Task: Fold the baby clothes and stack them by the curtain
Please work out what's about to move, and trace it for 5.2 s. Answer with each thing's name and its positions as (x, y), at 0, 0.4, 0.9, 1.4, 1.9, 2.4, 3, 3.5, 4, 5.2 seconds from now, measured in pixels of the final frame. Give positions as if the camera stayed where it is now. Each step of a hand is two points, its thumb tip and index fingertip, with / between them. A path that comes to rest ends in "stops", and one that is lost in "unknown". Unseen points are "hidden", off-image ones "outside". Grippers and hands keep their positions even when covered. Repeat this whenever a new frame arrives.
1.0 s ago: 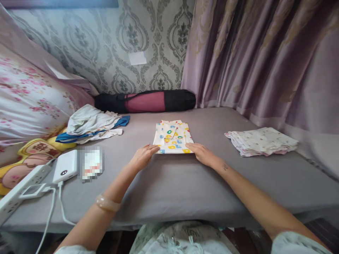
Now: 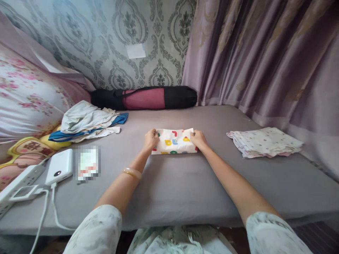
left hand: (156, 132)/(158, 133) (157, 133)/(157, 133) (156, 133)/(154, 134) (156, 131)/(153, 131) (172, 137)/(170, 132) (171, 136)/(167, 132) (169, 136)/(161, 131) (165, 137)/(159, 132) (170, 138)/(167, 133) (146, 126)/(151, 127)
right hand: (191, 133)/(191, 135) (189, 132)/(191, 133) (190, 132)/(192, 134) (190, 131)/(192, 133) (174, 139)/(172, 132) (174, 137)/(174, 131) (177, 135)/(181, 131) (183, 136)/(186, 131) (173, 137)/(172, 132) (161, 140)/(163, 133)

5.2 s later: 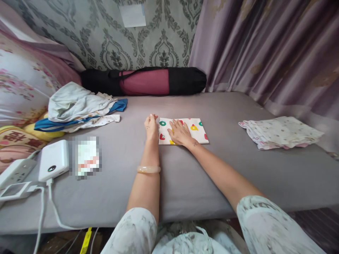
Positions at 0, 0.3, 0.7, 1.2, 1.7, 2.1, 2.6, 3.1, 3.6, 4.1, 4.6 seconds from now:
left hand: (151, 115)/(156, 115) (148, 116)/(153, 115) (145, 117)/(152, 115) (144, 115)/(150, 115) (165, 115)/(168, 118) (172, 123)/(174, 119) (174, 126)/(173, 121) (174, 127)/(169, 121) (172, 130)/(168, 123) (182, 134)/(179, 127) (172, 122)/(175, 122)
right hand: (168, 130)/(170, 122) (164, 126)/(167, 121) (159, 127)/(162, 120) (154, 131)/(155, 124) (172, 131)/(173, 123) (180, 125)/(180, 119) (185, 124)/(188, 118) (188, 125)/(192, 120) (190, 130)/(192, 122) (185, 133)/(184, 125) (185, 121)/(184, 122)

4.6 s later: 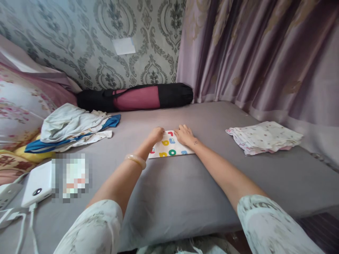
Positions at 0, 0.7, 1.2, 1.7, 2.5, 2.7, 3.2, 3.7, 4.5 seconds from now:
white baby garment with colorful letters: (172, 144) (172, 144) (172, 143) (171, 119) (171, 141) stops
right hand: (175, 132)/(174, 133) (174, 135)/(176, 131) (180, 135)/(180, 135) (185, 116)/(182, 115) (180, 139)/(174, 136) (174, 136)/(171, 130) (172, 138)/(171, 132) (175, 136)/(176, 130) (170, 133)/(172, 128)

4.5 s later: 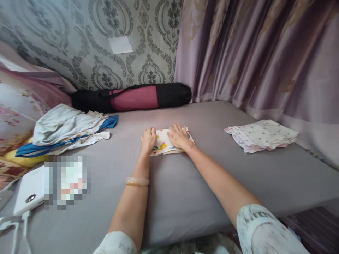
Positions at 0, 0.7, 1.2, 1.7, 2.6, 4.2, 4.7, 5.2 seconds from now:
white baby garment with colorful letters: (167, 141) (167, 141) (167, 141) (167, 141) (167, 141) (173, 143) (172, 142) (179, 140)
left hand: (154, 129)/(156, 130) (141, 128)/(147, 131) (140, 128)/(146, 132) (147, 128)/(151, 129) (169, 136)/(167, 133) (153, 140)/(148, 142) (153, 137)/(156, 137) unknown
right hand: (170, 133)/(172, 127) (160, 138)/(161, 131) (150, 139)/(150, 132) (155, 132)/(154, 127) (171, 136)/(170, 130) (186, 139)/(188, 140) (185, 135)/(186, 136) (192, 135)/(197, 136)

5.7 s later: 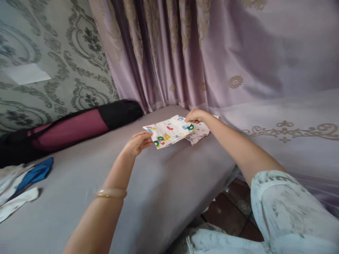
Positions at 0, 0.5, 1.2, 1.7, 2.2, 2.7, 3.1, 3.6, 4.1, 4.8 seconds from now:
white baby garment with colorful letters: (169, 131) (195, 117) (200, 121) (199, 122) (200, 119) (163, 130) stops
left hand: (154, 135)/(151, 134) (187, 125)/(184, 126) unknown
right hand: (186, 123)/(187, 123) (205, 109)/(205, 111) (211, 113)/(210, 114) (206, 115)/(207, 113) (200, 117)/(201, 116) (191, 122)/(191, 120) (186, 125)/(185, 122) unknown

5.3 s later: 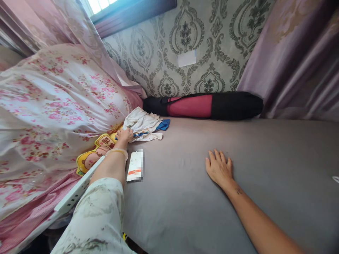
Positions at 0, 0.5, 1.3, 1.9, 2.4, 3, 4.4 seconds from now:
white long-sleeved baby top: (140, 121) (143, 119) (147, 115) (174, 130) (208, 148) (244, 159) (239, 159)
right hand: (208, 159)/(210, 152) (208, 159)/(210, 152) (209, 159)/(210, 152) (226, 145)/(217, 143) (227, 142)/(221, 146) (282, 162)/(271, 161) (262, 140)/(260, 144)

